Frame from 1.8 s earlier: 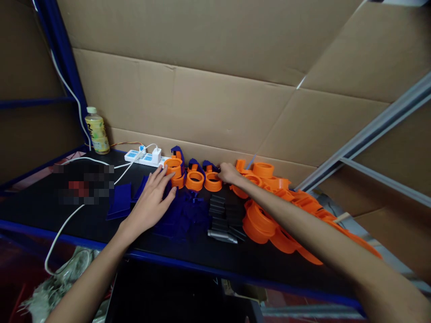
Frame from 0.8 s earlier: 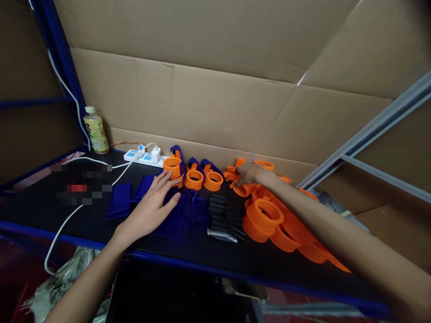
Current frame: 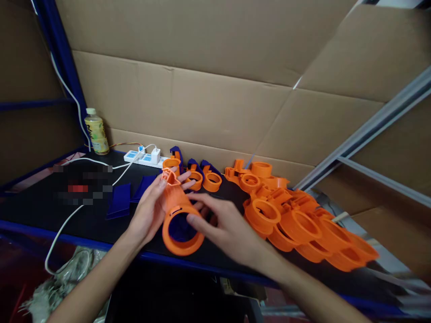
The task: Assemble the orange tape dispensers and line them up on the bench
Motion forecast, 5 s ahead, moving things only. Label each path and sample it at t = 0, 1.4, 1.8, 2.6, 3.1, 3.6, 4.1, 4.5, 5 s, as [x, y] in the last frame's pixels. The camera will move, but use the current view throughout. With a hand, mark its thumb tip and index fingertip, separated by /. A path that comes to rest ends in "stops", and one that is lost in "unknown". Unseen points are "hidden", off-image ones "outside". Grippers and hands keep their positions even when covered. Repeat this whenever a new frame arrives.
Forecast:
orange tape dispenser body: [180, 218] [125, 213] [133, 215] [150, 227] [153, 232] [155, 233] [179, 258] [183, 265] [180, 272]
left hand: [167, 179]/[179, 167] [128, 165]/[161, 177] [138, 167]/[167, 179] [164, 179]/[182, 193] [170, 181]/[184, 189] [173, 183]/[187, 189] [204, 224]/[205, 217] [213, 243]/[214, 229] [208, 231]/[215, 230]
right hand: [187, 216]/[182, 198] [176, 250]/[172, 244] [221, 233]/[215, 229] [226, 233]/[222, 236] [224, 235]/[220, 238] [223, 230]/[220, 233] [222, 230]/[220, 229] [216, 230]/[213, 229] [235, 220]/[229, 216]

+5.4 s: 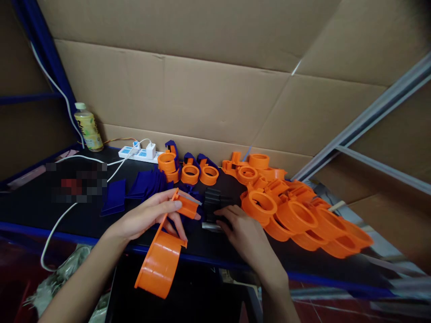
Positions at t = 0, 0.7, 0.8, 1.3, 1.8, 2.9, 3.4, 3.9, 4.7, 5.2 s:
orange tape dispenser body: [165, 249] [167, 248] [167, 248] [182, 252] [188, 256] [183, 240] [147, 225] [147, 226] [173, 234] [174, 250]
serrated metal blade: hidden hidden hidden hidden hidden hidden [149, 165] [151, 168] [174, 181] [185, 188]
black plastic roller: hidden [221, 208] [221, 208] [212, 214] [203, 208] [188, 198] [150, 172] [156, 174] [174, 187] [187, 195]
small blue end cap: hidden hidden hidden hidden hidden hidden hidden [186, 205] [198, 189] [210, 203]
left hand: [183, 202]/[193, 200] [184, 202]/[195, 199] [184, 202]/[194, 199] [201, 214]/[204, 207] [203, 214]/[203, 210] [198, 204]/[191, 197] [146, 168]/[163, 181] [153, 175]/[168, 191] [182, 188]/[182, 182] [189, 195]/[198, 195]
right hand: [222, 217]/[215, 213] [228, 209]/[219, 203] [226, 208]/[219, 202] [216, 222]/[216, 223] [219, 221]/[207, 212] [207, 232]/[194, 218] [196, 217]/[185, 210] [192, 213]/[178, 207] [207, 189]/[203, 180] [205, 209]/[205, 187]

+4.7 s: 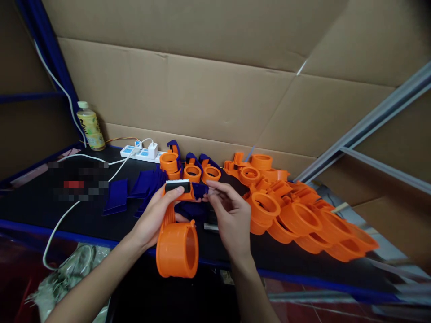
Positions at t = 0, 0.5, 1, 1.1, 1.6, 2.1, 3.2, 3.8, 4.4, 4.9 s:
orange tape dispenser body: [176, 235] [178, 251] [173, 257] [174, 257] [185, 265] [180, 233] [130, 199] [143, 205] [173, 212] [177, 216]
serrated metal blade: [177, 181] [189, 189] [193, 195] [193, 195] [194, 190] [168, 182] hidden hidden hidden hidden
black plastic roller: [178, 188] [190, 196] [193, 202] [193, 202] [194, 199] [171, 190] hidden hidden hidden hidden
small blue end cap: [201, 190] [214, 205] [204, 210] [203, 210] [208, 207] [189, 190] [95, 164] [118, 170] [157, 176] [161, 179]
flat blue plastic flap: hidden hidden hidden hidden hidden hidden hidden [174, 194] [190, 189] [184, 189]
left hand: [185, 189]/[185, 183] [193, 196]/[201, 197] [196, 201]/[198, 205] [196, 202]/[199, 204] [187, 193]/[208, 193] [159, 195]/[175, 180] [78, 151]/[129, 148] [116, 158]/[145, 157] [166, 174]/[167, 174] [167, 175]/[164, 178]
right hand: [210, 191]/[207, 181] [209, 210]/[209, 189] [205, 219]/[203, 199] [205, 219]/[202, 200] [214, 218]/[213, 195] [216, 229]/[203, 207] [178, 200]/[179, 192] [178, 202]/[180, 186] [200, 195]/[194, 184] [199, 200]/[191, 189]

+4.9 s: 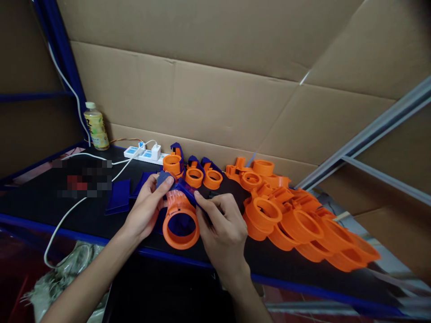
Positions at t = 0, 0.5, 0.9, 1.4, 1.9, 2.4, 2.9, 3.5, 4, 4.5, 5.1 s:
orange tape dispenser body: [180, 218] [185, 220] [184, 222] [188, 223] [185, 225] [186, 229] [190, 201] [229, 173] [228, 180] stops
orange tape dispenser body: [263, 168] [263, 168] [263, 168] [263, 168] [263, 168] [263, 168] [263, 168] [263, 168] [263, 168] [241, 185] [184, 230]
serrated metal blade: hidden hidden hidden [182, 198] [174, 216] [176, 219] hidden hidden hidden hidden hidden
small blue end cap: [165, 180] [170, 183] [170, 184] [180, 222] [172, 245] [173, 249] [171, 171] [217, 162] [217, 166] stops
flat blue plastic flap: [188, 191] [193, 194] [191, 196] [205, 231] [202, 241] [197, 244] [193, 181] [227, 162] [228, 170] stops
left hand: [172, 177]/[168, 179] [174, 181]/[171, 180] [177, 182]/[172, 177] [194, 235]/[192, 188] [189, 269]/[195, 200] [188, 272]/[195, 200] [177, 183]/[174, 171] [191, 199]/[201, 198] [193, 202]/[204, 204] [195, 205]/[206, 207] [191, 207]/[188, 181]
right hand: [202, 202]/[195, 192] [205, 206]/[198, 195] [206, 208]/[197, 196] [206, 205]/[201, 196] [206, 211]/[204, 214] [206, 213]/[206, 219] [209, 196]/[201, 178] [232, 168]/[234, 164] [236, 165]/[240, 164] unknown

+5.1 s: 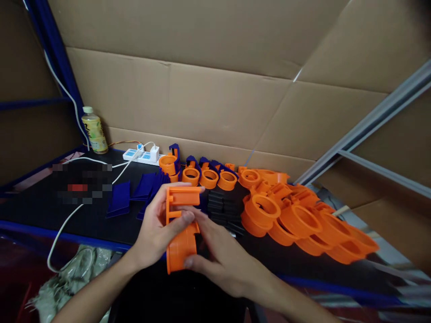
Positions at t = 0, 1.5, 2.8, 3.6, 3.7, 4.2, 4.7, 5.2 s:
orange tape dispenser body: [182, 229] [175, 227] [190, 234] [187, 240] [187, 246] [190, 258] [175, 231] [176, 236]
serrated metal blade: hidden [211, 228] [215, 205] [219, 217] [218, 215] [210, 213] [192, 189] [196, 194]
left hand: [190, 206]/[186, 181] [183, 190]/[190, 183] [201, 198]/[205, 195] [208, 208]/[207, 205] [213, 216]/[210, 212] [216, 226]/[215, 219] [191, 195]/[196, 194] [194, 197]/[197, 197]
right hand: [182, 253]/[180, 213] [222, 229]/[215, 231] [219, 210]/[215, 204] [224, 218]/[224, 219] [224, 218]/[222, 217] [216, 215]/[212, 212] [223, 222]/[217, 219] [222, 222]/[216, 218]

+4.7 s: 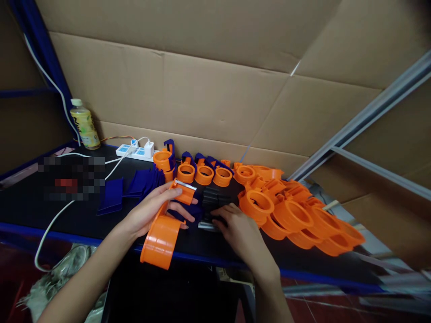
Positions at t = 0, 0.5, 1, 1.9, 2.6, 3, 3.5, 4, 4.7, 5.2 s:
orange tape dispenser body: [164, 229] [166, 233] [178, 233] [188, 241] [163, 219] [159, 218] [164, 224] [167, 228] [181, 241] [181, 251]
serrated metal blade: [186, 185] [189, 189] [193, 189] [200, 196] [168, 172] [165, 169] [175, 176] [179, 179] [191, 190] [196, 195]
black plastic roller: hidden [212, 213] [214, 208] [200, 202] [171, 177] [167, 175] [174, 182] [177, 186] [191, 195] [196, 202]
small blue end cap: hidden hidden hidden hidden hidden hidden [192, 207] [196, 204] [203, 203] [205, 210]
left hand: [184, 191]/[190, 189] [188, 193]/[191, 193] [193, 196]/[195, 195] [202, 204]/[204, 198] [166, 174]/[180, 182] [167, 177]/[179, 182] [180, 186]/[181, 184] [184, 190]/[186, 187] [198, 201]/[197, 197] [197, 203]/[202, 202]
right hand: [218, 217]/[211, 214] [217, 217]/[211, 213] [221, 213]/[217, 207] [212, 218]/[202, 203] [196, 220]/[190, 215] [200, 211]/[191, 205] [195, 210]/[190, 207] [202, 203]/[196, 200] [206, 211]/[206, 201] [208, 216]/[208, 198]

